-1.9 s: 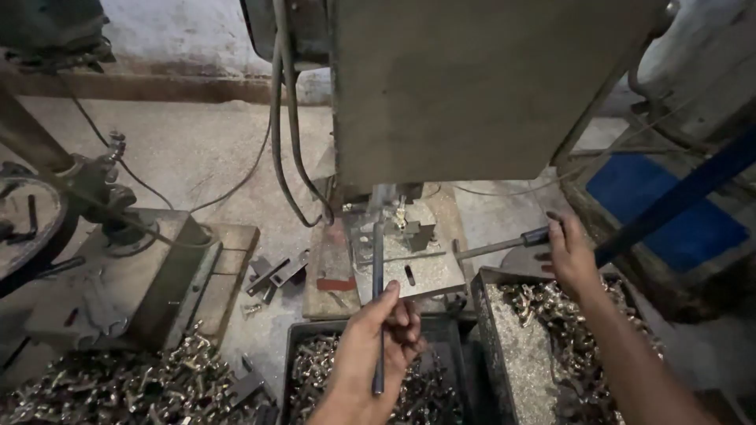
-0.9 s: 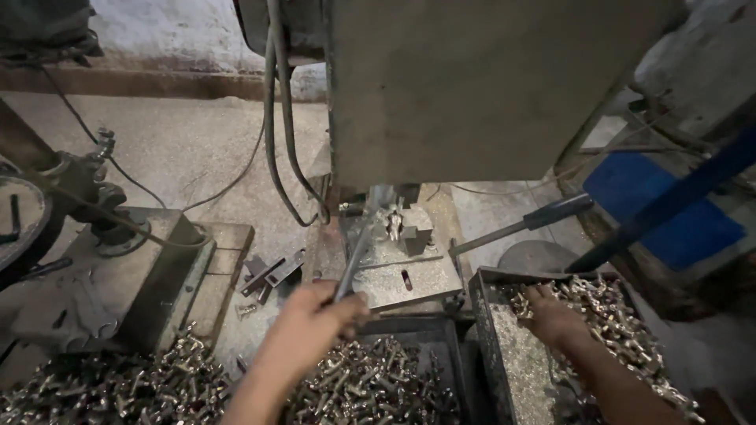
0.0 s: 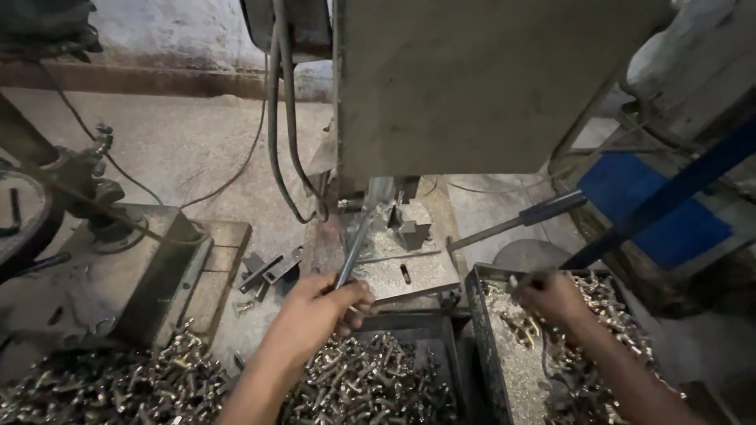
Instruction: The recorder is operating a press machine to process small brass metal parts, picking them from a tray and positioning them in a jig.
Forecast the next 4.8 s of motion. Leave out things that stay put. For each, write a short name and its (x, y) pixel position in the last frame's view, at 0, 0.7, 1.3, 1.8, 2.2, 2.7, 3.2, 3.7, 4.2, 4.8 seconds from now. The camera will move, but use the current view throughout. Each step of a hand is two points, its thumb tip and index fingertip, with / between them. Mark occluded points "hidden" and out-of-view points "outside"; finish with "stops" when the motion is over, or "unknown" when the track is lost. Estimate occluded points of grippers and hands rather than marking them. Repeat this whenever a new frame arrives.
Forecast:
steel clamp lever rod: (345, 274) (346, 274) (382, 302) (378, 300) (376, 295) (346, 275) (350, 276) (350, 278) (350, 277) (383, 301)
press feed lever with dark grip: (520, 221) (520, 221) (519, 234) (516, 247) (523, 223) stops
small brass part: (515, 287) (393, 229) (402, 211) (402, 211) (402, 211) (402, 211) hidden hidden hidden hidden
small brass part: hidden hidden hidden hidden hidden hidden (484, 272) (397, 218) (400, 218) (407, 214)
left hand: (357, 291)/(367, 299) (359, 291)/(367, 298) (397, 285)/(398, 315) (392, 283)/(394, 314) (397, 291)/(405, 316) (358, 293)/(360, 310) (363, 293)/(368, 307) (364, 290)/(371, 308) (362, 297)/(365, 310) (398, 284)/(401, 316)
right hand: (522, 294)/(519, 295) (407, 262)/(389, 244) (559, 204)/(560, 203) (547, 230)/(539, 227) (566, 243)/(555, 245) (501, 352)/(502, 347) (490, 269)/(494, 268) (397, 233)/(420, 231) (399, 238)/(408, 227) (555, 201)/(559, 197)

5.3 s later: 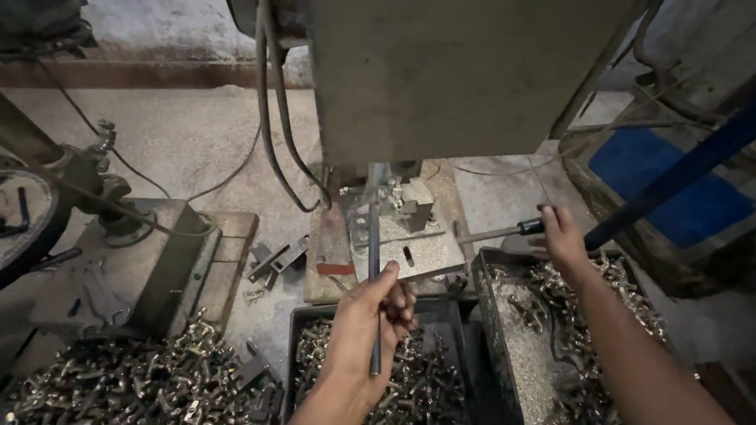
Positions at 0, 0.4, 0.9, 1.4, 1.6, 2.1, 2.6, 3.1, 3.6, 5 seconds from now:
steel clamp lever rod: (374, 289) (376, 280) (333, 255) (334, 256) (335, 257) (339, 264) (374, 284) (345, 266) (351, 264) (365, 284)
press feed lever with dark grip: (517, 230) (528, 219) (516, 201) stops
small brass part: hidden hidden hidden hidden (509, 266) (383, 205) (388, 203) (387, 205) (388, 197) (388, 197)
left hand: (390, 269)/(393, 300) (396, 278)/(407, 300) (340, 274)/(335, 254) (344, 276)/(339, 254) (347, 275)/(336, 258) (353, 277)/(349, 266) (398, 284)/(399, 283) (361, 268)/(367, 291) (371, 272)/(370, 285) (384, 275)/(390, 296)
right hand: (545, 211)/(540, 209) (580, 192)/(584, 185) (529, 321)/(526, 300) (504, 320)/(505, 314) (517, 278)/(516, 268) (388, 229)/(394, 218) (388, 238)/(390, 224) (403, 222)/(412, 211) (393, 256)/(393, 228) (546, 262)/(544, 257)

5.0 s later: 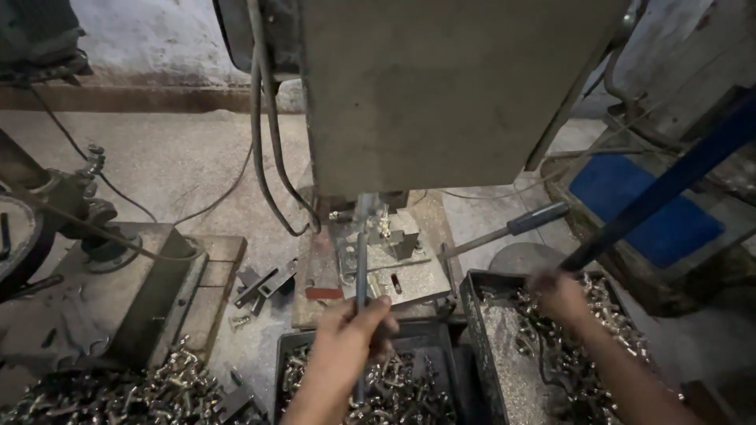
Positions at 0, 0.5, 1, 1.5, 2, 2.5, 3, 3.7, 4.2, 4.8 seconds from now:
steel clamp lever rod: (361, 312) (338, 289) (336, 289) (334, 294) (368, 318) (365, 318) (365, 314) (333, 290) stops
press feed lever with dark grip: (507, 230) (507, 230) (507, 230) (507, 230) (510, 242) (505, 257) (503, 228) stops
small brass part: hidden hidden (451, 290) (380, 235) (382, 285) stops
left hand: (380, 303)/(386, 324) (348, 303)/(348, 309) (349, 302)/(355, 305) (351, 302)/(357, 309) (382, 295)/(390, 320) (382, 297)/(386, 316) (388, 312)/(393, 327) (349, 304)/(355, 304) stops
right hand: (537, 286)/(535, 281) (523, 364)/(519, 358) (459, 315)/(462, 304) (386, 261)/(400, 252) (546, 215)/(548, 208) (535, 239)/(530, 235) (543, 294)/(544, 282) (500, 363)/(504, 347) (514, 343)/(510, 339) (381, 272)/(392, 260)

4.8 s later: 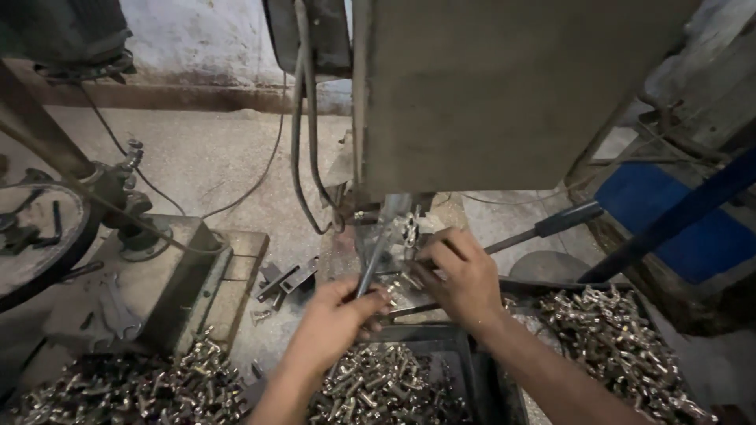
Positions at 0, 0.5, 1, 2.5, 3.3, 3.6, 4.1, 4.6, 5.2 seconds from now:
steel clamp lever rod: (363, 288) (397, 316) (395, 313) (374, 289) (362, 292) (369, 296) (372, 291) (396, 318) (401, 318)
press feed lever with dark grip: (535, 233) (537, 238) (532, 259) (536, 234) (536, 234) (536, 234) (536, 234) (536, 249) (543, 265)
small brass part: hidden hidden hidden (564, 239) (412, 233) stops
left hand: (378, 300)/(385, 300) (413, 295)/(418, 326) (411, 294)/(416, 320) (386, 299)/(372, 259) (371, 306)/(375, 298) (381, 286)/(390, 305) (389, 298)/(396, 309) (412, 293)/(414, 322) (416, 295)/(422, 321)
right hand: (414, 269)/(426, 258) (565, 219)/(579, 208) (559, 246)/(558, 242) (565, 256)/(570, 242) (412, 254)/(418, 244) (430, 252)/(434, 241) (410, 292)/(414, 258) (555, 232)/(568, 225) (569, 254)/(575, 248)

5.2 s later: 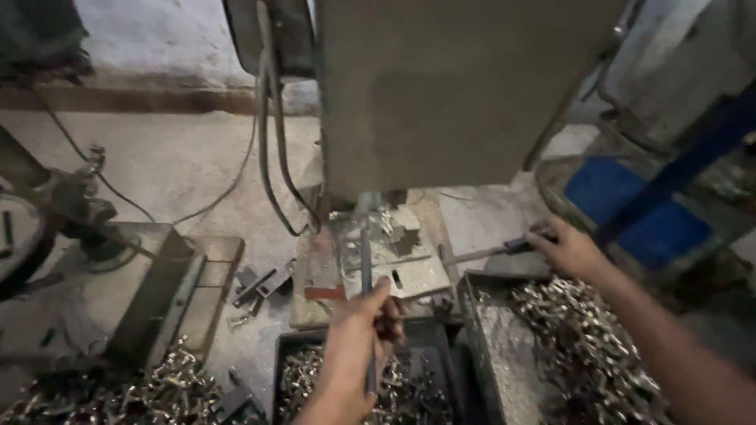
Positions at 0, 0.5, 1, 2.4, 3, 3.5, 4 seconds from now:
steel clamp lever rod: (367, 307) (367, 294) (364, 297) (360, 307) (363, 304) (361, 307) (315, 281)
press feed lever with dark grip: (504, 249) (506, 224) (506, 224) (490, 229) (496, 240) (491, 219) (491, 219)
left hand: (382, 283)/(389, 308) (386, 289)/(394, 312) (385, 287)/(391, 310) (372, 288)/(376, 326) (377, 287)/(380, 321) (384, 308)/(390, 325) (324, 294)/(329, 288)
right hand: (531, 238)/(536, 232) outside/(522, 421) outside (513, 217)/(525, 198) (519, 228)/(523, 219) (515, 373)/(515, 367) (513, 395)/(511, 376)

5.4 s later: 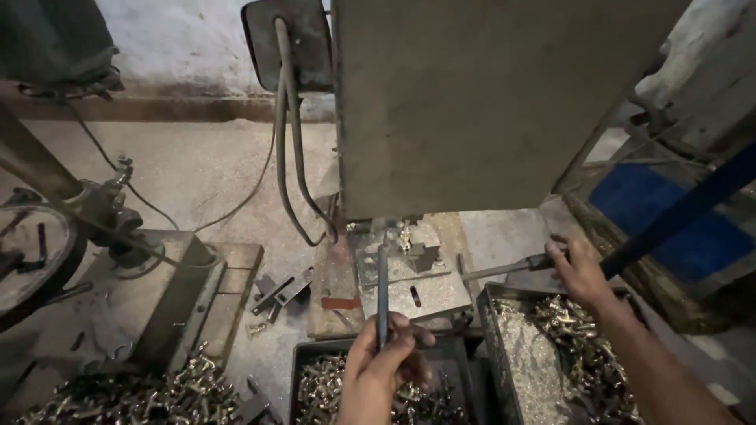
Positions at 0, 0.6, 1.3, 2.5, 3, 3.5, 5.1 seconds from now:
steel clamp lever rod: (383, 325) (385, 324) (345, 305) (341, 313) (343, 311) (352, 305) (377, 325)
press feed lever with dark grip: (523, 266) (526, 245) stops
small brass part: hidden hidden hidden hidden (521, 330) (397, 238) (398, 242)
left hand: (404, 339)/(404, 324) (416, 343)/(410, 331) (347, 331)/(353, 309) (356, 332)/(356, 314) (355, 335)/(360, 313) (376, 339)/(373, 331) (396, 329)/(395, 347)
right hand: (551, 248)/(555, 239) (581, 288)/(583, 269) outside outside (523, 345)/(524, 333) (395, 264)/(402, 255) unknown

